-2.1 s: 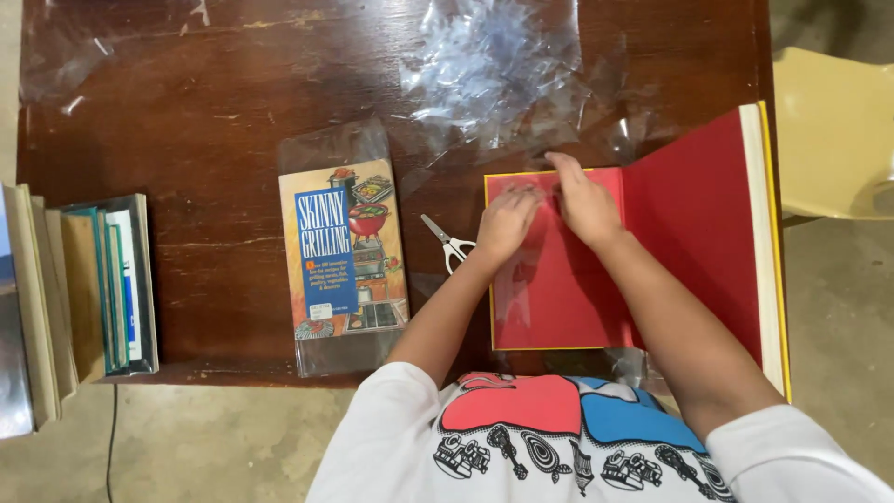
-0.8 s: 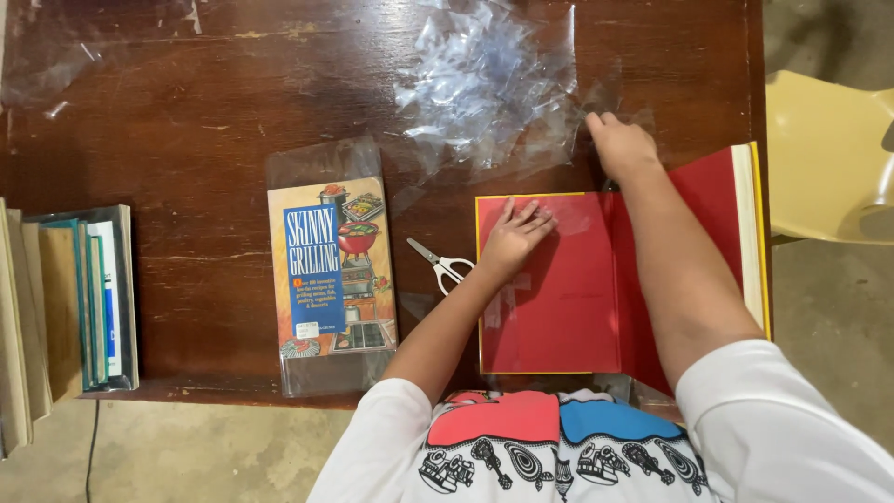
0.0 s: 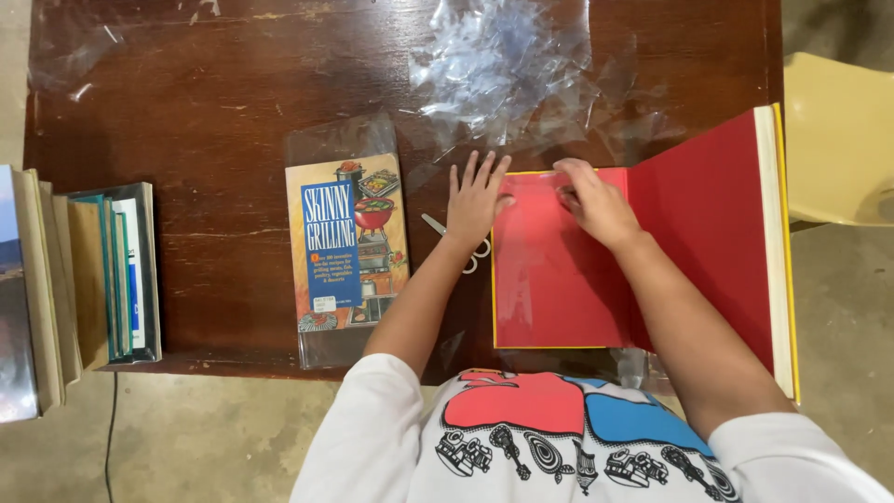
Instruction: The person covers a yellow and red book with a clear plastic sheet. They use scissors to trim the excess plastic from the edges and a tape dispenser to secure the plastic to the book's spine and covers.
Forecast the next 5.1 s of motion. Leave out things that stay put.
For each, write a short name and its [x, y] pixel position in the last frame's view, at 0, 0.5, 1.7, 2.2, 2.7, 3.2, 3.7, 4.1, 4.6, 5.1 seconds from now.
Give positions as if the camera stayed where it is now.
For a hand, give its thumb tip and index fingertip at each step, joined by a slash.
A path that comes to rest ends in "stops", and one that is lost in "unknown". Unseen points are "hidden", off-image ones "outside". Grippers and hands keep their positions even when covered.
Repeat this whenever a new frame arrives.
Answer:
yellow and red hardcover book in clear plastic: [636, 254] [641, 253] [636, 246] [633, 247] [631, 241] [633, 228] [629, 223] [624, 208] [636, 205] [630, 209]
left hand: [514, 200]/[507, 157] [520, 201]/[521, 182] [500, 192]/[515, 180] [500, 193]/[514, 179] [506, 215]/[538, 194] [665, 225]/[648, 151] [724, 248]/[690, 149] [683, 236]/[656, 137] [726, 225]/[696, 132] [716, 225]/[689, 135]
right hand: [565, 201]/[555, 168] [563, 220]/[558, 183] [525, 202]/[532, 209] [528, 219]/[564, 211] [551, 218]/[559, 215] [671, 150]/[683, 105] [704, 337]/[718, 272] [696, 269]/[691, 265] [709, 275]/[708, 280] [684, 317]/[678, 321]

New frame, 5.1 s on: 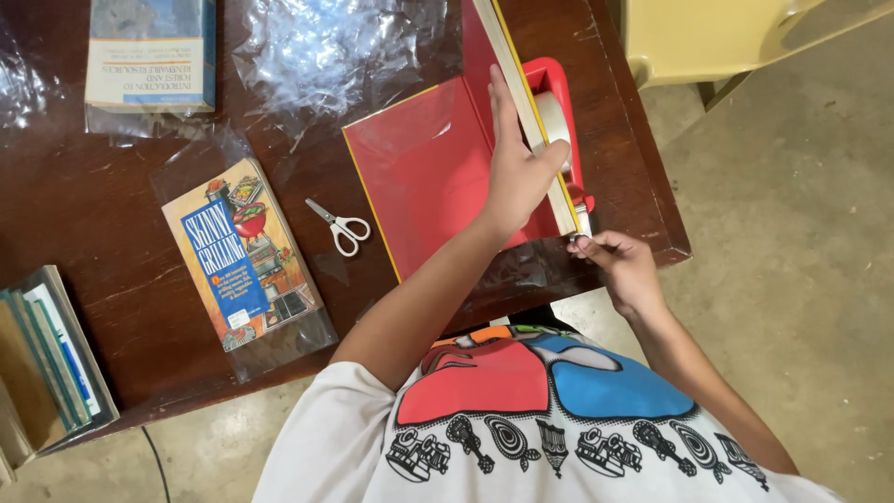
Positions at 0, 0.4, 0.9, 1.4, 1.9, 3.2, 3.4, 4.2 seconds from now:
yellow and red hardcover book in clear plastic: [472, 161] [476, 160] [465, 158] [500, 154] [520, 148] [517, 148] [511, 152] [524, 155]
left hand: [555, 150]/[495, 72] [556, 151]/[498, 72] [539, 182]/[520, 131] [452, 310]/[454, 264] [472, 274]/[470, 264] [499, 239]/[485, 228] [474, 281]/[462, 264] [480, 282]/[487, 270]
right hand: [584, 243]/[580, 248] [575, 241]/[571, 237] [568, 230]/[605, 145] [571, 196]/[566, 120] [499, 312]/[475, 253] [533, 293]/[528, 266] [491, 286]/[479, 230] [490, 233]/[486, 208]

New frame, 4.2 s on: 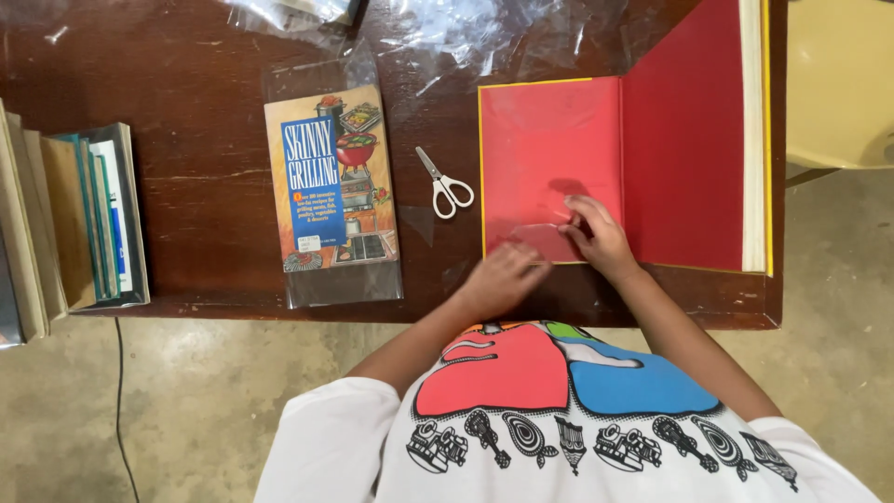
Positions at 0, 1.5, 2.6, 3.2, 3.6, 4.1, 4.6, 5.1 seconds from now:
yellow and red hardcover book in clear plastic: [624, 161] [620, 158] [620, 151] [603, 155] [604, 156] [564, 161] [610, 139] [598, 164]
white-handled scissors: [443, 183] [443, 183] [443, 183] [443, 183] [443, 183] [443, 183] [443, 183] [424, 189]
left hand: [539, 272]/[549, 263] [580, 301]/[567, 263] [577, 296]/[572, 243] [510, 187]/[474, 160] [500, 157]/[508, 145] [530, 155]/[511, 136] [504, 168]/[513, 176] [451, 187]/[430, 169]
right hand: [558, 228]/[565, 202] [497, 219]/[508, 225] [509, 216]/[537, 160] [680, 192]/[754, 104] [685, 200]/[705, 142] [538, 270]/[537, 215] [657, 159]/[705, 122] [609, 136]/[635, 101]

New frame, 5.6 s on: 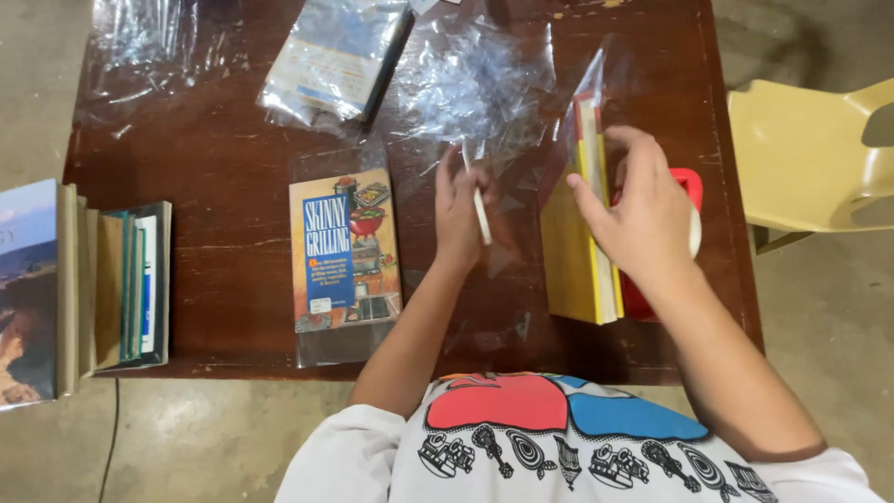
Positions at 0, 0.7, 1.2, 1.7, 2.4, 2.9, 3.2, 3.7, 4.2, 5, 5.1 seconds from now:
yellow and red hardcover book in clear plastic: [584, 217] [538, 211] [571, 225] [571, 226] [578, 225] [569, 227] [563, 231] [558, 247] [546, 235] [490, 185] [488, 186]
white-handled scissors: [478, 198] [644, 139] [602, 163] [593, 138] [603, 128] [613, 104] [609, 90] [596, 103] [565, 211] [613, 180] [626, 164]
left hand: [476, 177]/[459, 141] [570, 121]/[524, 51] [578, 97]/[577, 94] [586, 84]/[576, 86] [562, 79]/[572, 81] [559, 71]/[554, 85] [557, 77]/[560, 99] [559, 92]/[573, 97] [587, 206]/[532, 130] [503, 160]/[591, 116] [514, 161]/[594, 105]
right hand: [579, 180]/[617, 132] [602, 179]/[615, 118] [612, 214]/[607, 164] [606, 190]/[605, 153] [632, 183]/[612, 146] [663, 147]/[628, 124] [672, 120]/[617, 107] [663, 124]/[599, 112] [559, 235]/[568, 202] [596, 222]/[605, 187] [611, 208]/[616, 171]

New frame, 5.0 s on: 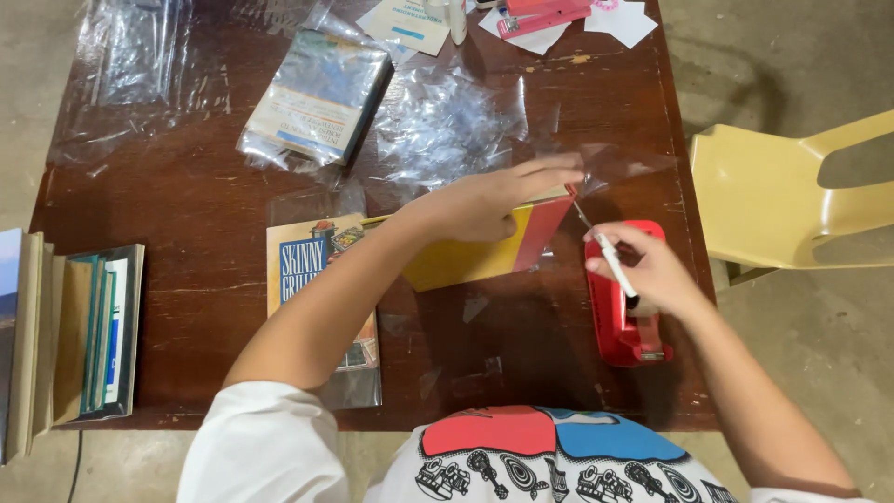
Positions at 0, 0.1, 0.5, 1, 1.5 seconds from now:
white-handled scissors: [603, 245] [616, 231] [628, 197] [633, 181] [627, 186]
right hand: [585, 270]/[593, 234] [600, 257]/[604, 220] [620, 223]/[607, 186] [637, 206]/[612, 179] [628, 209]/[609, 193]

